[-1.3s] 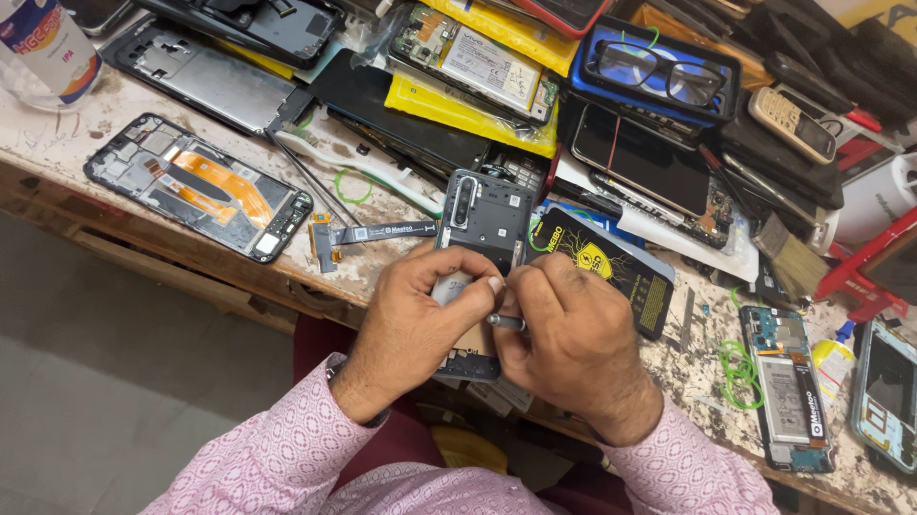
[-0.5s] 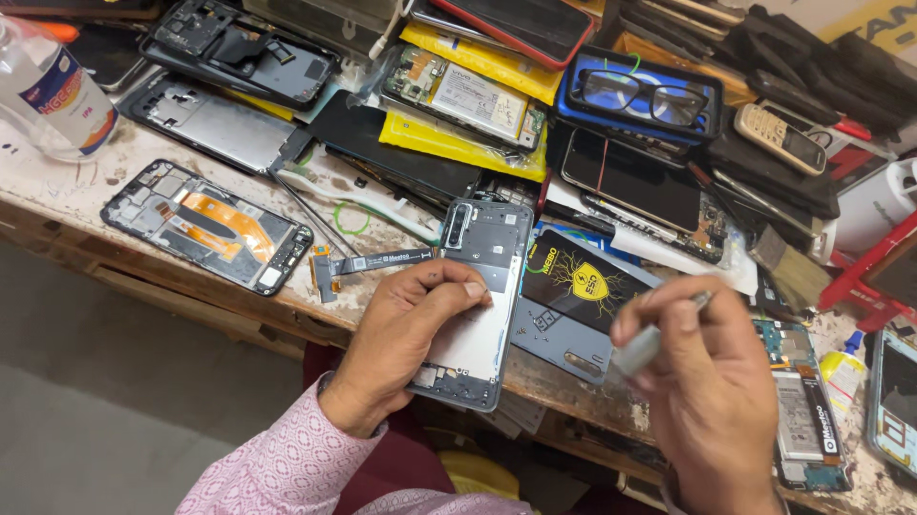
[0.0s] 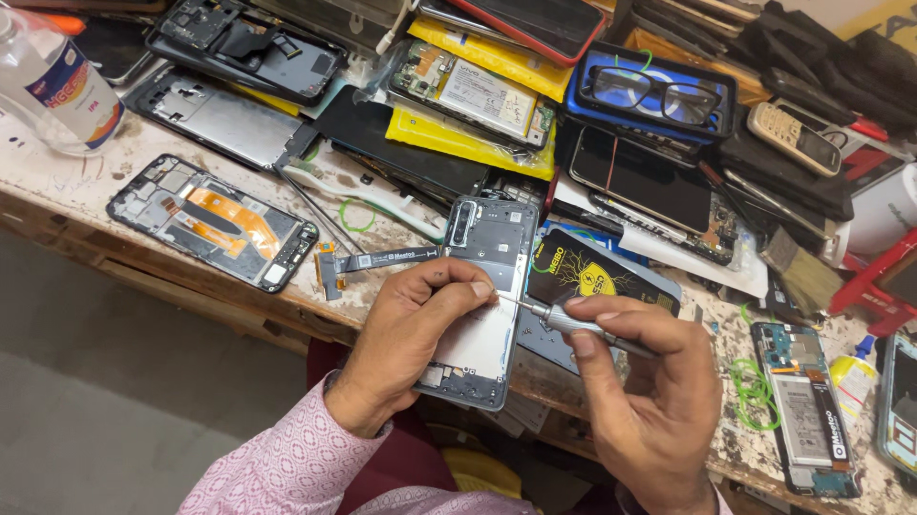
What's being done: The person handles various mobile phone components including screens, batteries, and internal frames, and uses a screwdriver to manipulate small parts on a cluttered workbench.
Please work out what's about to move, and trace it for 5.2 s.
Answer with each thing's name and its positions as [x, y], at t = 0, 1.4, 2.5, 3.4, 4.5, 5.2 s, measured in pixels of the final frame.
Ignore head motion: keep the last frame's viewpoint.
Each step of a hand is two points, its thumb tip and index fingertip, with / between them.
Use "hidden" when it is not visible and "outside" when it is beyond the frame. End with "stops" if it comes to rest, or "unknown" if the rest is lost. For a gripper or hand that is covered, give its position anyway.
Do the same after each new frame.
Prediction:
opened smartphone without back cover: [477, 302] [496, 320] [490, 316] [495, 322] [491, 317] [486, 301]
silver precision screwdriver: [580, 325] [602, 272] [549, 241] [534, 212] [533, 221] [597, 367]
left hand: [478, 289]/[491, 294] [490, 328]/[520, 309] [491, 338]/[520, 316] [490, 334]/[517, 313] [484, 334]/[514, 311] [491, 316]/[509, 295]
right hand: [582, 343]/[614, 323] [605, 296]/[639, 281] [542, 267]/[545, 227] [524, 224]/[523, 186] [516, 230]/[524, 183] [590, 376]/[621, 356]

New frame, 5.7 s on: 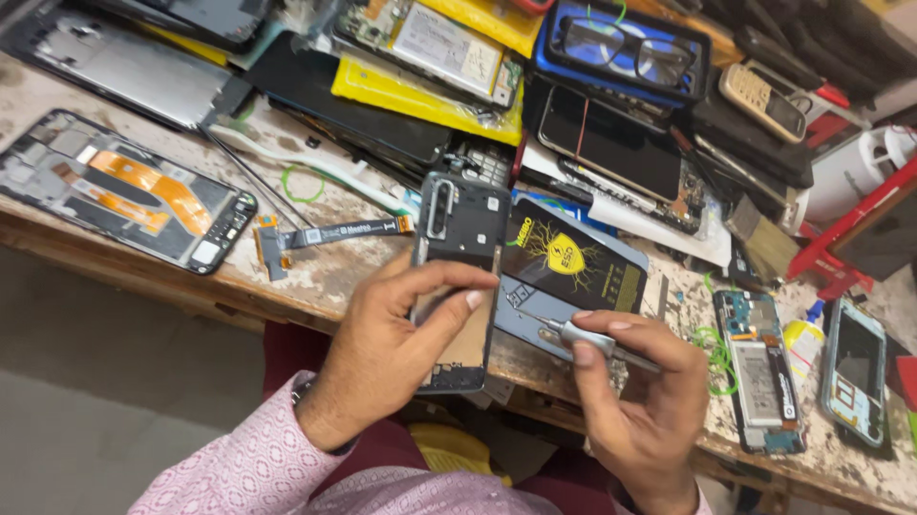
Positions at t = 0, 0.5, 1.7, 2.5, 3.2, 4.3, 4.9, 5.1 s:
opened smartphone without back cover: [456, 283] [459, 291] [465, 294] [446, 270] [429, 250] [425, 243] [421, 252] [424, 251]
silver precision screwdriver: [592, 339] [582, 331] [580, 324] [603, 331] [541, 350] [554, 339] [549, 347] [547, 350]
left hand: [472, 300]/[488, 280] [484, 312]/[489, 297] [486, 306]/[490, 297] [457, 285]/[463, 229] [445, 297]/[435, 206] [443, 294]/[428, 201] stops
right hand: [578, 347]/[622, 327] [575, 338]/[626, 317] [574, 335]/[622, 315] [588, 345]/[639, 328] [539, 367]/[555, 349] [545, 366]/[542, 318] [532, 365]/[534, 326] [530, 363]/[544, 324]

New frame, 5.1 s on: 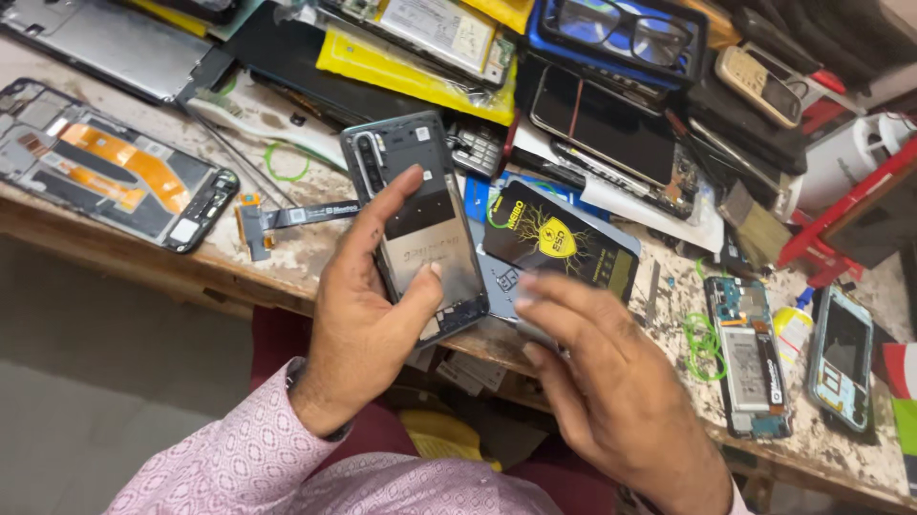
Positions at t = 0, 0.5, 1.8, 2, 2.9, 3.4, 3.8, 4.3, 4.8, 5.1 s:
opened smartphone without back cover: [417, 229] [420, 231] [431, 246] [442, 257] [454, 265] stops
silver precision screwdriver: [542, 331] [538, 338] [576, 323] [572, 315] [575, 315] [567, 314] [571, 282] [502, 255] [477, 240] [479, 228]
left hand: [435, 270]/[419, 173] [432, 274]/[418, 177] [458, 274]/[464, 255] [474, 288]/[481, 262] [481, 287]/[485, 276] [479, 290]/[483, 278] [474, 289]/[472, 280] [469, 299]/[467, 286] stops
right hand: [525, 344]/[539, 304] [532, 359]/[540, 329] [562, 329]/[584, 312] [554, 324]/[590, 304] [556, 322]/[592, 300] [547, 324]/[581, 301] [551, 294]/[586, 269] [483, 265]/[500, 240] [479, 267]/[501, 229] [490, 272]/[518, 233]

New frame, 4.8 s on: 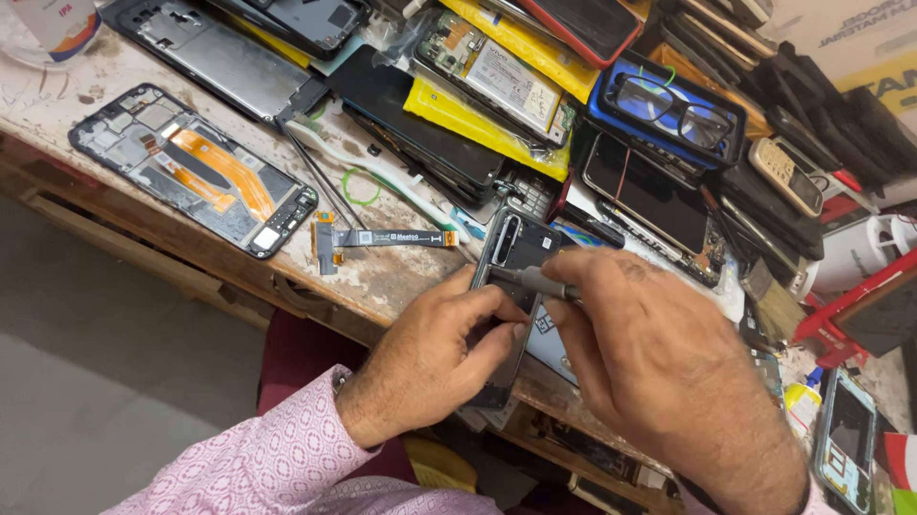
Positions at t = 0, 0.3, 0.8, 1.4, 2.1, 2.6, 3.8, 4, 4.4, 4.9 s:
silver precision screwdriver: [545, 282] [544, 271] [530, 278] [533, 276] [518, 279] [601, 342] [644, 291] [631, 265] [622, 262] [608, 251]
left hand: [514, 334]/[512, 325] [513, 332]/[511, 322] [514, 332]/[515, 322] [516, 333]/[514, 322] [518, 328]/[517, 320] [513, 317]/[526, 314] [517, 318]/[537, 304] stops
right hand: [543, 306]/[568, 275] [550, 312]/[579, 280] [550, 300]/[571, 272] [545, 309]/[531, 252] [547, 292]/[542, 260] [601, 362]/[633, 349] [641, 305]/[676, 301] [631, 277]/[664, 270] [620, 278]/[646, 269] [615, 269]/[625, 241]

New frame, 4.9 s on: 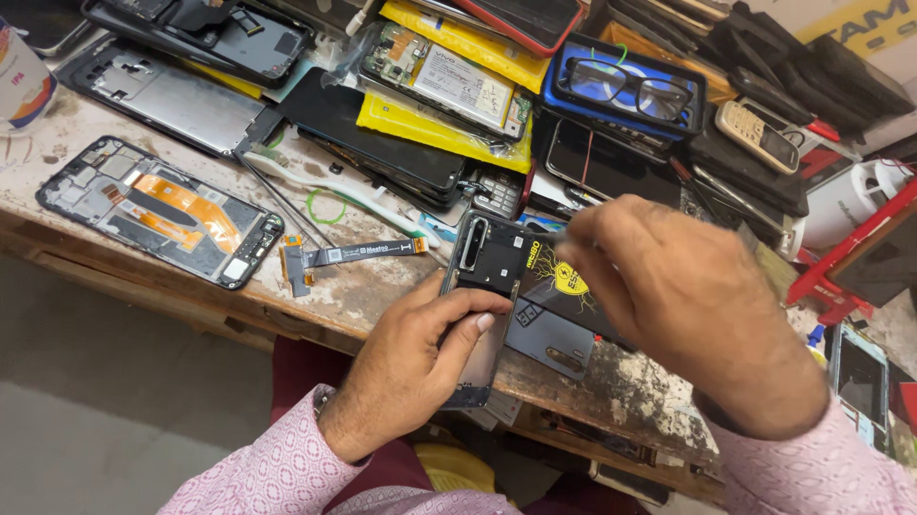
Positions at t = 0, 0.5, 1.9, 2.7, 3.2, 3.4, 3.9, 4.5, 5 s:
opened smartphone without back cover: [479, 309] [470, 305] [469, 302] [472, 303] [471, 311] [468, 309] [441, 290] stops
silver precision screwdriver: [560, 239] [573, 225] [558, 217] [565, 213] [577, 225] [574, 223] [708, 281] [720, 272] [733, 262]
black screen protector with yellow shield logo: [576, 285] [576, 285] [576, 285] [576, 285] [576, 285] [576, 285] [576, 285] [587, 284] [664, 186]
left hand: [481, 319]/[501, 303] [479, 316]/[500, 302] [474, 315]/[493, 302] [477, 313]/[495, 302] [478, 314]/[494, 300] [474, 313]/[492, 300] [441, 288]/[456, 271] [435, 294]/[450, 278] [436, 295]/[451, 276]
right hand: [570, 256]/[574, 227] [573, 246]/[570, 212] [559, 230]/[567, 190] [552, 225]/[566, 185] [547, 221]/[561, 187] [559, 221]/[579, 193] [658, 283]/[662, 243] [587, 329]/[595, 279] [706, 219]/[707, 199]

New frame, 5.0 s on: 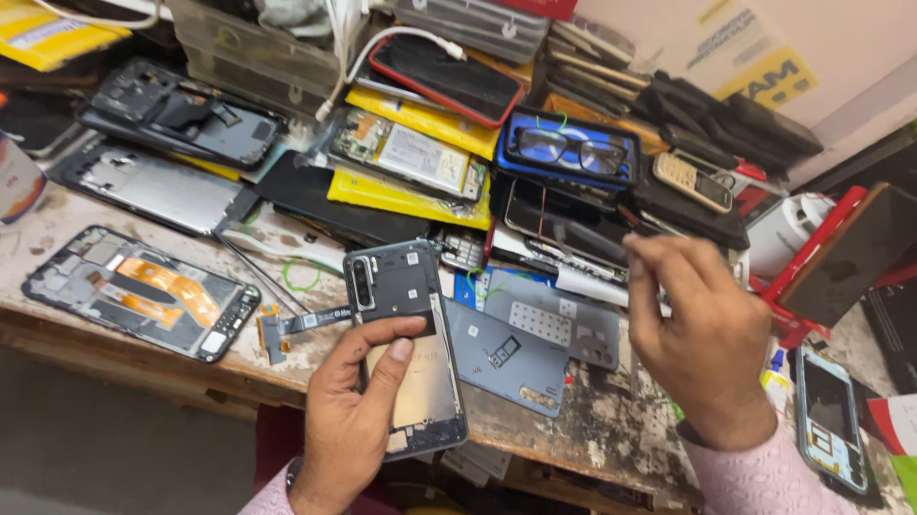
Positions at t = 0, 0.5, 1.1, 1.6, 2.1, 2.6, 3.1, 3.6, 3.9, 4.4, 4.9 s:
opened smartphone without back cover: [407, 349] [408, 351] [401, 338] [406, 336] [406, 339] [420, 346] [432, 359] [435, 357] stops
silver precision screwdriver: [662, 298] [644, 322] [626, 346] [563, 389] [563, 369] [570, 367] [542, 381] [539, 390] [540, 390] [535, 395] [547, 365]
black screen protector with yellow shield logo: [590, 237] [561, 218] [551, 231] stops
left hand: [405, 350]/[418, 331] [409, 353]/[420, 330] [401, 343]/[411, 321] [409, 343]/[416, 317] [415, 349]/[421, 319] [435, 356]/[445, 337] [455, 375]/[458, 363] [454, 374]/[457, 365] [455, 373]/[459, 365] [455, 372]/[462, 364] [444, 371]/[435, 283]
right hand: [635, 261]/[632, 245] [580, 233]/[584, 220] [637, 308]/[612, 340] [552, 400]/[583, 373] [555, 377]/[583, 357] [561, 376]/[595, 355] [540, 389]/[584, 371] [534, 399]/[574, 383] [536, 398]/[575, 384] [530, 409]/[562, 388] [541, 382]/[576, 360]

